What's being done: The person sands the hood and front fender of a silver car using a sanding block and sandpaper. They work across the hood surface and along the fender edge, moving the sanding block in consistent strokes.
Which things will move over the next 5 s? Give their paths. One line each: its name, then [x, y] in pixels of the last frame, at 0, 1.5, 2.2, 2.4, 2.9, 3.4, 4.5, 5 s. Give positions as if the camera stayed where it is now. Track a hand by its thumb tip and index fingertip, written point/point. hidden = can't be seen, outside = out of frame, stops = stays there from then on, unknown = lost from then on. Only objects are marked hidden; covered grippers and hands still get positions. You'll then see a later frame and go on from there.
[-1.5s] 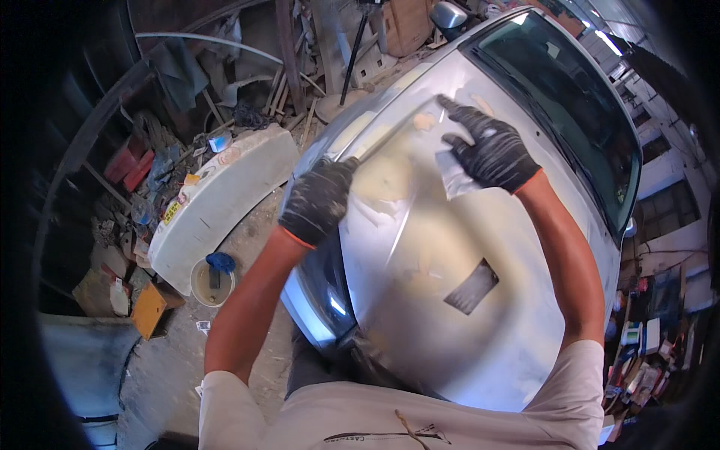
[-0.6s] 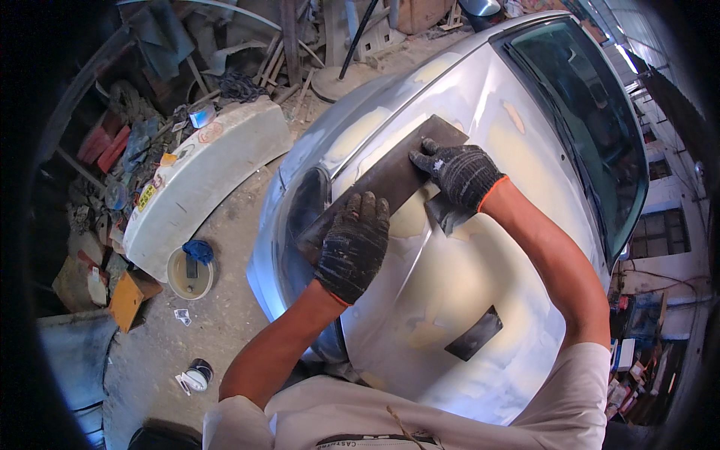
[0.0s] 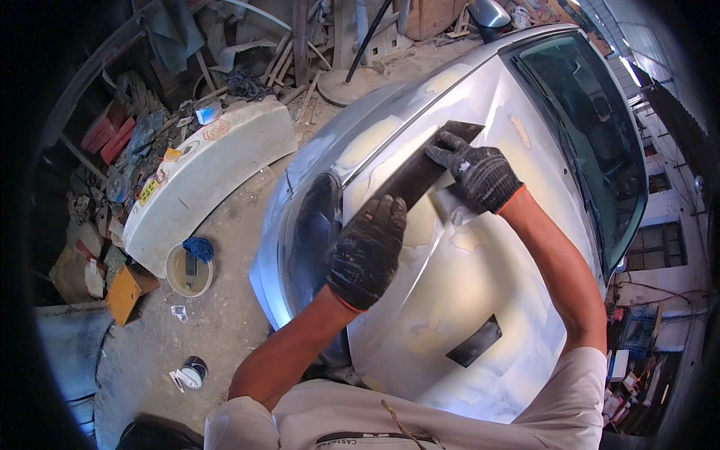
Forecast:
long black flexible blade: [403, 187] [401, 195] [393, 192] [406, 208] [439, 235] [386, 176] [439, 238] [404, 179]
small gray rectangular scraper: [456, 202] [456, 214] [445, 219] [460, 236] [490, 251] [438, 199] [489, 257] [453, 200]
left hand: [390, 243]/[400, 205] [379, 248]/[397, 211] [369, 247]/[385, 214] [389, 263]/[404, 231] [424, 289]/[438, 253] [365, 239]/[380, 200] [432, 294]/[442, 263] [384, 243]/[401, 209]
right hand: [451, 183]/[431, 151] [459, 194]/[427, 157] [438, 187]/[415, 160] [456, 206]/[432, 177] [487, 226]/[462, 196] [435, 172]/[407, 144] [481, 228]/[458, 203] [445, 178]/[422, 142]

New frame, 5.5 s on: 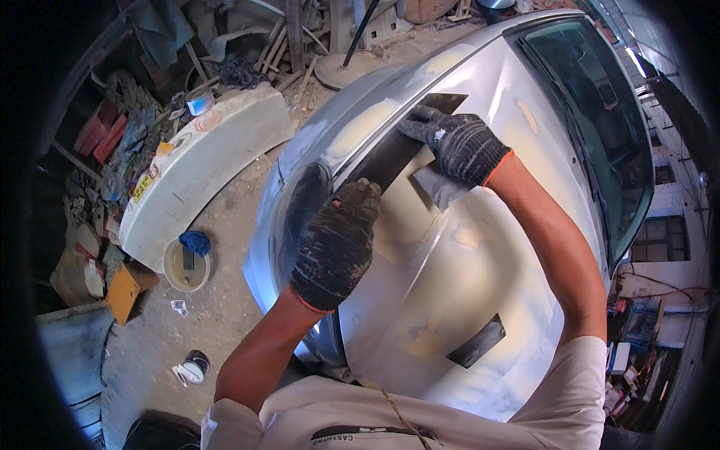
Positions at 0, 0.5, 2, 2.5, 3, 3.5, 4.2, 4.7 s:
long black flexible blade: [384, 162] [383, 168] [405, 152] [141, 182] [132, 216] [157, 168] [266, 191] [206, 177]
small gray rectangular scraper: [440, 184] [440, 196] [550, 166] [472, 97] [421, 110] [465, 147] [418, 88] [455, 120]
left hand: [360, 227]/[376, 192] [364, 234]/[378, 200] [375, 242]/[378, 201] [146, 245]/[141, 229] [157, 270]/[165, 242] [174, 250]/[189, 221] [238, 257]/[279, 242] [191, 251]/[247, 227]
right hand: [434, 160]/[404, 127] [429, 164]/[405, 132] [564, 121]/[568, 84] [480, 110]/[470, 95] [453, 118]/[426, 106] [479, 154]/[466, 149] [475, 117]/[443, 70] [475, 142]/[451, 118]

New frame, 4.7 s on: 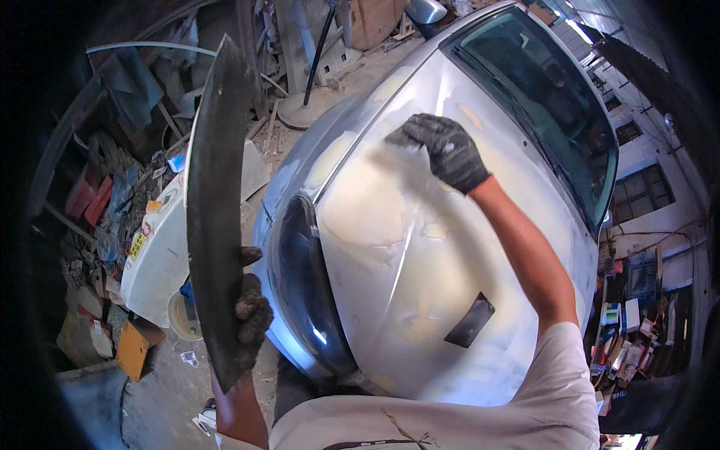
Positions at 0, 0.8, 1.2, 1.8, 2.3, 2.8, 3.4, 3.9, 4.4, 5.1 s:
long black flexible blade: [215, 214] [231, 216] [280, 227] [192, 290] [201, 301] [210, 303] [265, 304] [169, 240] [187, 246] [242, 205]
small gray rectangular scraper: [403, 137] [434, 174] [361, 123] [336, 199] [344, 238] [380, 262] [278, 283] [345, 279] [346, 247] [272, 249]
left hand: [209, 274]/[252, 251] [220, 264]/[259, 254] [257, 273]/[294, 266] [196, 347]/[227, 325] [200, 351]/[230, 334] [213, 355]/[238, 338] [241, 343]/[272, 339] [145, 299]/[165, 299] [152, 290]/[183, 292] [192, 254]/[221, 267]
right hand: [423, 151]/[399, 136] [452, 184]/[429, 174] [396, 149]/[378, 116] [361, 202]/[334, 198] [355, 237]/[342, 235] [404, 273]/[375, 262] [309, 305]/[276, 274] [342, 289]/[349, 285] [346, 255]/[354, 254] [281, 277]/[275, 239]

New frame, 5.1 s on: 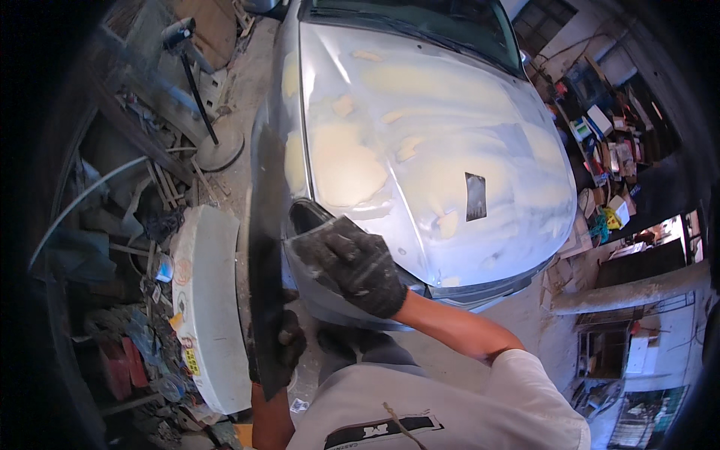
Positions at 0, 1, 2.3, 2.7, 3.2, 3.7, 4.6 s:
long black flexible blade: [266, 242] [391, 120] [401, 123] [379, 135] [415, 143] [394, 134] [435, 147]
small gray rectangular scraper: [315, 250] [451, 107] [424, 108] [400, 122] [441, 127] [416, 119] [465, 131]
left hand: [261, 307]/[286, 297] [394, 162]/[384, 146] [430, 160]/[418, 138] [405, 166]/[397, 147] [439, 172]/[428, 147] [420, 170]/[410, 147] [467, 176]/[446, 152]
right hand: [335, 263]/[314, 241] [445, 91]/[427, 61] [412, 102]/[386, 91] [384, 110]/[363, 107] [425, 116]/[403, 104] [403, 108]/[379, 104] [453, 121]/[427, 109]

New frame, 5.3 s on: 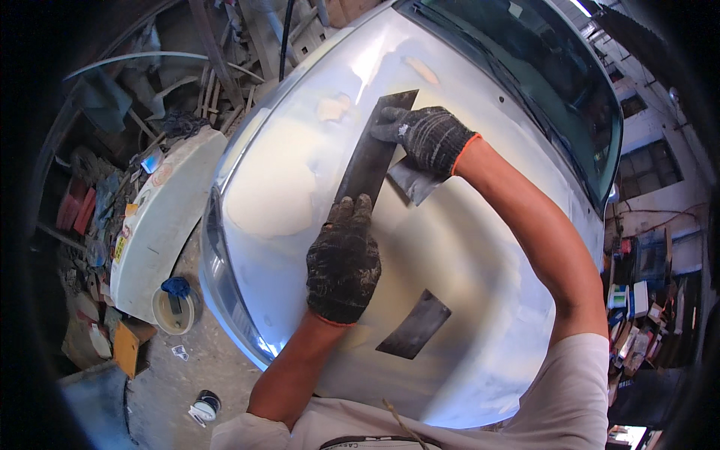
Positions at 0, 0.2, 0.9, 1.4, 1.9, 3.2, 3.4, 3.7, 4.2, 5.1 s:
long black flexible blade: [363, 180] [382, 198] [426, 202] [362, 184] [401, 222] [364, 196] [390, 205] [414, 221] [437, 238] [116, 296]
small gray rectangular scraper: [413, 181] [437, 201] [478, 203] [412, 188] [456, 224] [421, 197] [445, 209] [469, 226] [490, 248] [391, 185]
left hand: [365, 239]/[368, 201] [382, 251]/[389, 215] [421, 268]/[428, 223] [360, 250]/[362, 210] [407, 282]/[409, 241] [368, 257]/[374, 217] [390, 266]/[397, 227] [428, 294]/[423, 241] [436, 301]/[444, 258] [146, 341]/[151, 318]
right hand: [401, 147]/[374, 132] [427, 159]/[404, 147] [472, 184]/[448, 151] [403, 155]/[370, 137] [444, 189]/[421, 167] [410, 170]/[385, 144] [433, 183]/[408, 151] [459, 196]/[438, 170] [486, 219]/[465, 186] [397, 212]/[383, 198]

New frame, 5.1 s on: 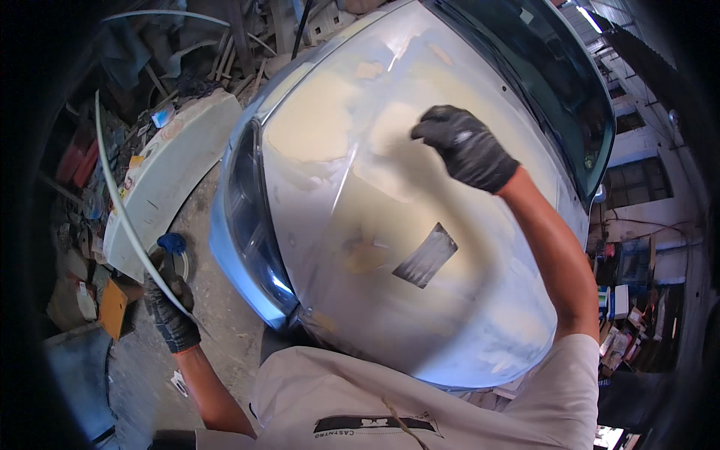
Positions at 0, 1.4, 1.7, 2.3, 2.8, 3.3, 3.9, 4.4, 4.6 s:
long black flexible blade: [124, 223] [268, 169] [367, 203] [258, 102] [254, 92] [269, 96] [376, 252] [372, 213] [428, 269]
small gray rectangular scraper: [421, 130] [433, 207] [422, 150] [426, 90] [441, 109] [472, 157] [431, 191] [486, 352] [435, 405]
left hand: [150, 273]/[157, 252] [250, 230]/[287, 223] [344, 230]/[365, 239] [246, 148]/[284, 145] [231, 141]/[283, 144] [233, 149]/[287, 152] [355, 261]/[383, 282] [321, 293]/[345, 289] [361, 353]/[368, 332]
right hand: [423, 152]/[413, 140] [437, 230]/[416, 219] [444, 180]/[414, 148] [445, 93]/[434, 82] [457, 122]/[433, 110] [485, 171]/[462, 160] [441, 234]/[423, 189] [477, 365]/[483, 351] [439, 410]/[438, 408]

